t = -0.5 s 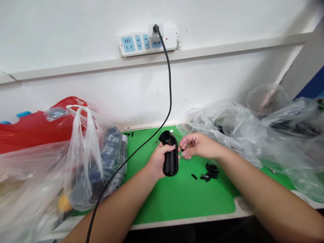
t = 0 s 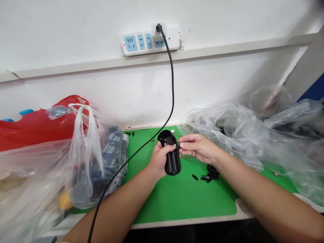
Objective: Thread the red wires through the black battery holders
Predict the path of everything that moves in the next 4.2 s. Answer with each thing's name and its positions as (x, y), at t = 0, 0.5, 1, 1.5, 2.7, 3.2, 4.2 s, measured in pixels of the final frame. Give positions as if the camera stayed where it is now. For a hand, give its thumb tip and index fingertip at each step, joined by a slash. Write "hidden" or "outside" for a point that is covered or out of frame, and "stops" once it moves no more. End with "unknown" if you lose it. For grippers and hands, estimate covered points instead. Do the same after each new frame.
black battery holder with red wires: (171, 153) (171, 153) (171, 153) (168, 152) (170, 155) (182, 171) (186, 157)
left hand: (176, 147)/(171, 142) (177, 147)/(171, 141) (179, 147)/(172, 142) (175, 146)/(170, 141) (179, 149)/(173, 142) (190, 167)/(191, 157) (197, 172)/(189, 157)
right hand: (182, 147)/(180, 142) (179, 146)/(179, 144) (179, 148)/(180, 145) (174, 150)/(176, 157) (178, 148)/(173, 146) (187, 135)/(176, 139) (193, 140)/(181, 138)

